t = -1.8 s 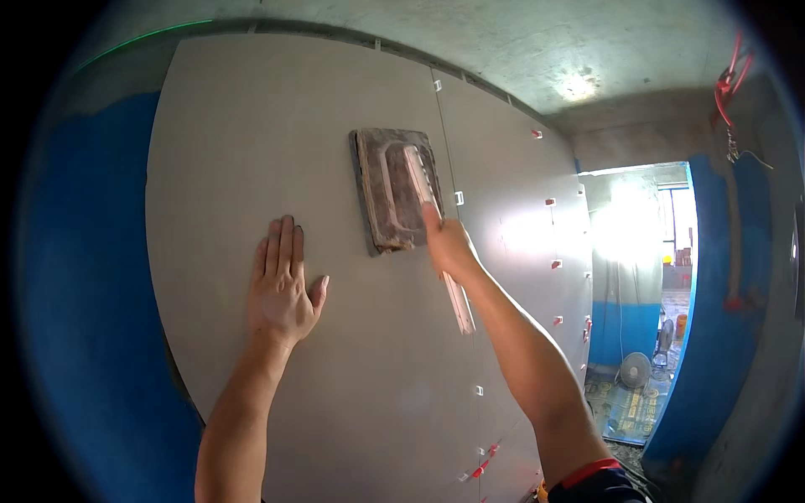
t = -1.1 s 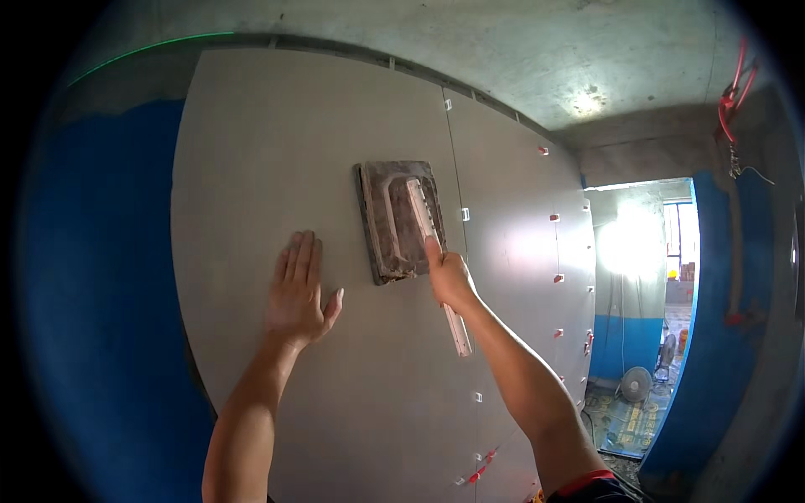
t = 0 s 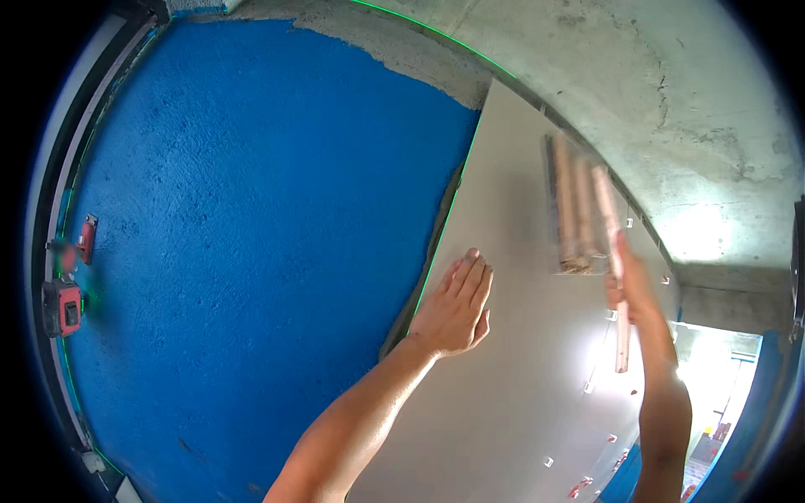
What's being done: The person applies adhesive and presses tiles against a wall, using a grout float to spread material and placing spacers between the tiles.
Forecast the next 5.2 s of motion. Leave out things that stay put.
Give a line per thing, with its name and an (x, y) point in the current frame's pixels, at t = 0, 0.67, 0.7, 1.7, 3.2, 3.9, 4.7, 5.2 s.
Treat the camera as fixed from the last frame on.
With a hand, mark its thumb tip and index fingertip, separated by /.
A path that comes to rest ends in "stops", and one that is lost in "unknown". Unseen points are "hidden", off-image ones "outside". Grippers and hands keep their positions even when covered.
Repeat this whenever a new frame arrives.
grout float with long white handle: (584, 214) (621, 135) (634, 134) (631, 390) outside outside outside (473, 498)
left hand: (485, 309)/(486, 267) (490, 309)/(491, 267) (490, 309)/(491, 266) (474, 328)/(480, 301) (435, 437)/(436, 409) (443, 436)/(441, 407) (454, 448)/(462, 426) (466, 466)/(468, 444)
right hand: (625, 234)/(609, 267) (656, 177)/(646, 222) (656, 182)/(644, 226) (636, 402)/(604, 405) outside outside outside outside

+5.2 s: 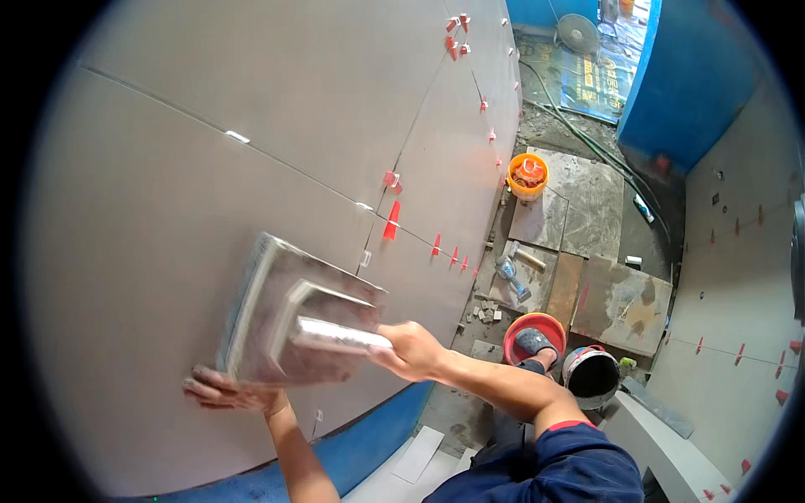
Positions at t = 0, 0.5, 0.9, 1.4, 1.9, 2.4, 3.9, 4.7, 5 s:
grout float with long white handle: (308, 321) (307, 288) (313, 274) (309, 278) (296, 290) (478, 330) (357, 304) (331, 326) (308, 368)
left hand: (234, 358)/(195, 365) (235, 359)/(198, 362) (238, 358)/(200, 362) (238, 360)/(199, 360) (242, 357)/(204, 361) (303, 268)/(278, 222) (116, 377)/(87, 371) (108, 366)/(73, 360) (116, 365)/(65, 358)
right hand: (368, 352)/(384, 348) (351, 314)/(373, 312) (352, 291)/(375, 282) (360, 311)/(384, 296) (341, 306)/(368, 296) (502, 353)/(513, 362) (398, 363)/(416, 355) (360, 370)/(371, 363) (369, 391)/(386, 390)

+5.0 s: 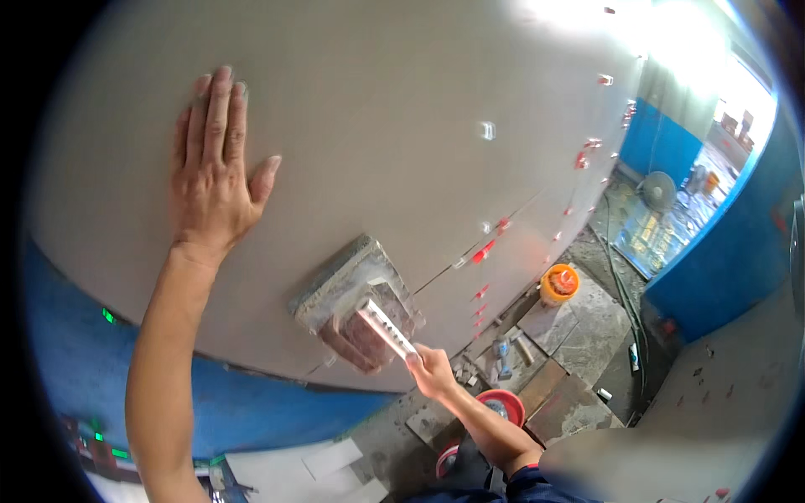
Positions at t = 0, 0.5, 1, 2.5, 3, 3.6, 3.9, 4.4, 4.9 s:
grout float with long white handle: (365, 309) (444, 182) (547, 117) (428, 125) (575, 496) (504, 353) (508, 351) (398, 301) (431, 248)
left hand: (270, 153)/(248, 81) (323, 116)/(317, 42) unknown
right hand: (409, 355)/(414, 365) (461, 234)/(460, 259) (574, 216)/(552, 236) (489, 175)/(494, 226) (577, 488)/(566, 490) (539, 401)/(521, 417) (456, 370)/(445, 358) (431, 349)/(435, 358) (450, 288)/(450, 296)

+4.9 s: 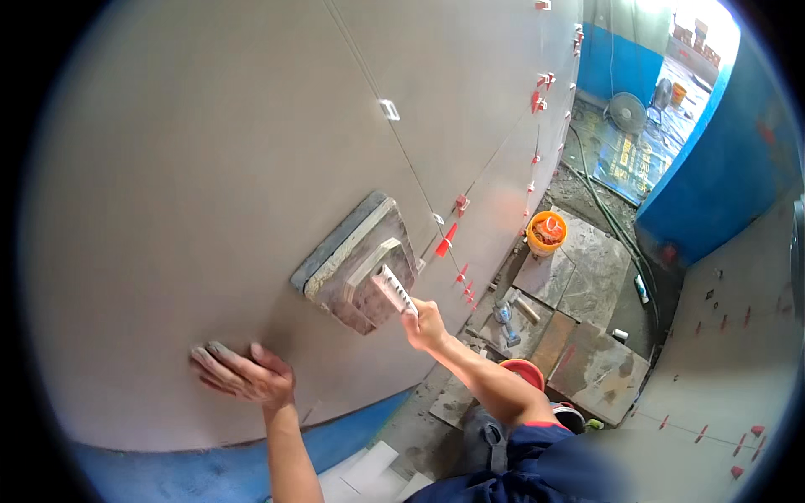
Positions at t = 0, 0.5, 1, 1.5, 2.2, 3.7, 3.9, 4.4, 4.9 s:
grout float with long white handle: (365, 267) (416, 342) (414, 338) (353, 268) (573, 416) (505, 377) (484, 363) (340, 328) (360, 327)
left hand: (250, 342)/(207, 336) (273, 340)/(234, 337) (270, 339)/(233, 334) (275, 338)/(238, 328) (341, 340)/(321, 305) (188, 381)/(152, 365) (187, 383)/(151, 364) (182, 387)/(155, 361) (194, 394)/(165, 364)
right hand: (399, 306)/(403, 311) (427, 340)/(428, 335) (428, 337)/(431, 334) (393, 308)/(401, 309) (571, 427)/(574, 439) (533, 406)/(538, 424) (516, 416)/(500, 415) (365, 375)/(383, 374) (379, 385)/(388, 370)

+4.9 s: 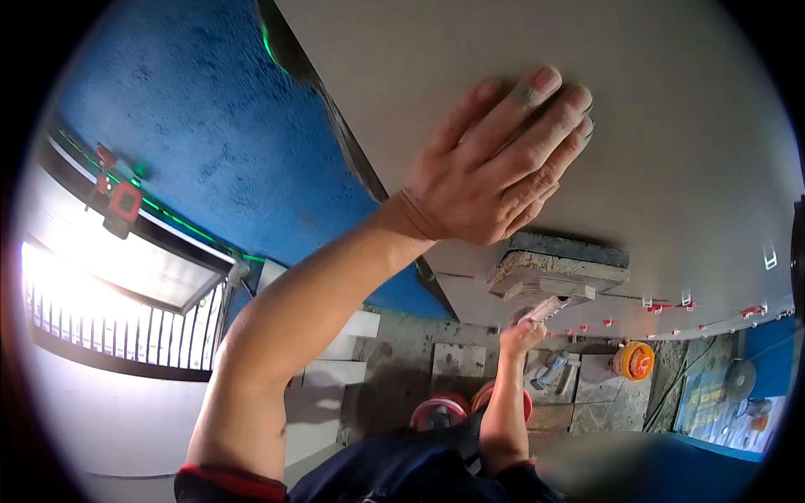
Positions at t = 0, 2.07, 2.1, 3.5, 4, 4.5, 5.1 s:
grout float with long white handle: (557, 273) (569, 461) (569, 456) (598, 456) (599, 455) (601, 438) hidden
left hand: (553, 184)/(584, 132) (494, 331)/(490, 324) (512, 327)/(509, 317) (635, 284)/(680, 267) (654, 280)/(700, 272) (590, 375)/(584, 351) (558, 382)/(561, 382)
right hand: (516, 320)/(526, 316) (581, 476)/(576, 482) (578, 469)/(573, 475) (588, 433)/(597, 427) (592, 424)/(598, 420) (601, 410)/(604, 407) (606, 385)/(609, 381)

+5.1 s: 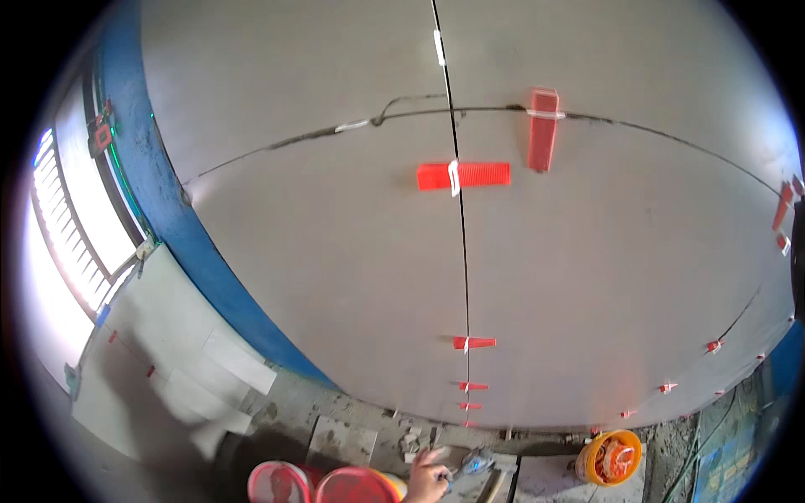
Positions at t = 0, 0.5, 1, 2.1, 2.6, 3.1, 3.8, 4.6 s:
left hand: (443, 480)/(448, 480) (492, 448)/(491, 449) (496, 445)/(493, 441) (384, 428)/(402, 418) (399, 451)/(427, 454) (536, 482)/(540, 473) (502, 446)/(517, 452) (385, 465)/(383, 455)
right hand: (549, 494)/(558, 489) (552, 485)/(560, 479) (552, 486)/(558, 481) outside outside outside outside (532, 495)/(537, 490)

